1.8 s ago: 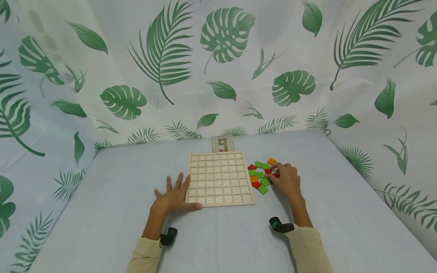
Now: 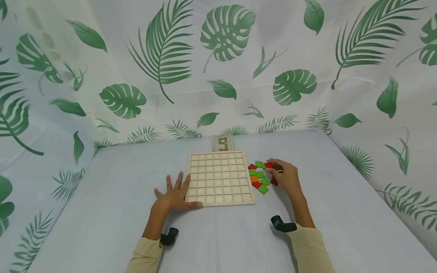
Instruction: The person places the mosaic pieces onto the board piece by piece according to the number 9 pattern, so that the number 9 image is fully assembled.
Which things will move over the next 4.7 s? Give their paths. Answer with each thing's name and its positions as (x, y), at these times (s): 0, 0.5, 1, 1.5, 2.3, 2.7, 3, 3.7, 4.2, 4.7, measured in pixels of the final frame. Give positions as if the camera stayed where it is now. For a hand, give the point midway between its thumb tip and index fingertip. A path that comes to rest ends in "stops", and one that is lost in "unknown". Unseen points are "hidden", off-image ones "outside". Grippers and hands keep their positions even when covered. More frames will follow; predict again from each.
red quarter-circle mosaic piece: (269, 165) (269, 165) (267, 165) (263, 165) (256, 167) (254, 164) (247, 166) (233, 162) (224, 161) (218, 162)
right hand: (274, 164) (275, 164) (272, 165) (268, 166) (262, 167) (259, 165) (253, 166) (239, 161) (230, 161) (225, 161)

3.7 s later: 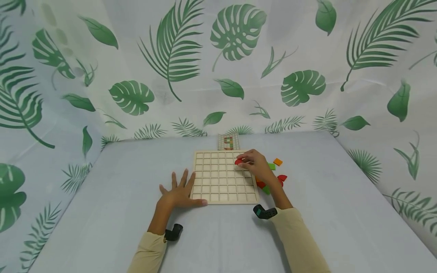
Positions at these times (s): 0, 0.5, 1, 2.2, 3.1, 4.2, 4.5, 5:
red quarter-circle mosaic piece: (238, 162) (229, 160) (223, 161) (216, 161) stops
right hand: (245, 161) (236, 160) (230, 160) (223, 160) stops

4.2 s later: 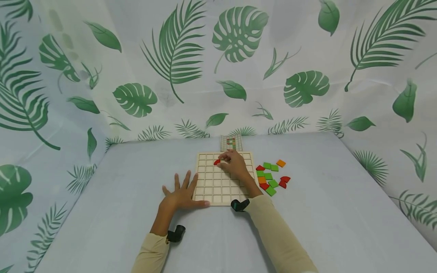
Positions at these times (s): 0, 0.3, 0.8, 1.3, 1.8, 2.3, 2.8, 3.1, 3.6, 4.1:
right hand: (226, 161) (226, 161) (227, 161) (227, 160) (228, 159) (229, 159) (241, 156) (252, 156) (271, 161) (273, 165)

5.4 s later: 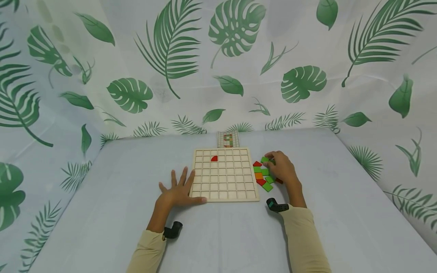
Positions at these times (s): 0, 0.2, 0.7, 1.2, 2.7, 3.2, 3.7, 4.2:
green square mosaic piece: (264, 160) (265, 159) (257, 157) (246, 160) (227, 160) (226, 159) stops
right hand: (272, 160) (272, 159) (264, 158) (253, 160) (234, 159) (233, 158) (231, 158) (229, 158)

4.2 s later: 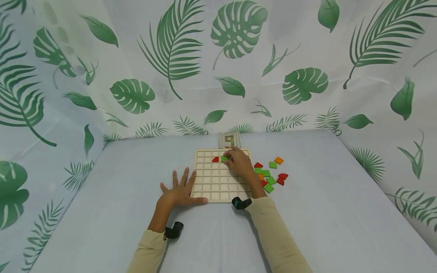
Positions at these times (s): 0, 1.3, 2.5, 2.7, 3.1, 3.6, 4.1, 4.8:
right hand: (231, 159) (229, 159) (230, 159) (230, 159) (231, 159) (232, 159) (240, 158) (258, 160)

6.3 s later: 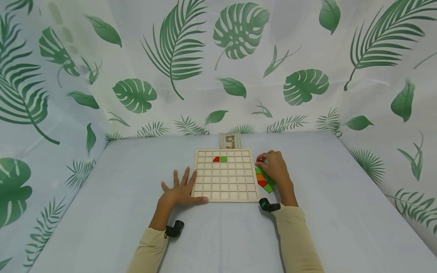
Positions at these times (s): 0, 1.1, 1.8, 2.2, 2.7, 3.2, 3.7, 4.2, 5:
red quarter-circle mosaic piece: (260, 160) (260, 160) (259, 159) (259, 159) (257, 158) (252, 158) (247, 158) (243, 157) (238, 157)
right hand: (264, 161) (265, 161) (265, 159) (263, 159) (261, 159) (256, 160) (251, 159) (247, 159) (242, 159)

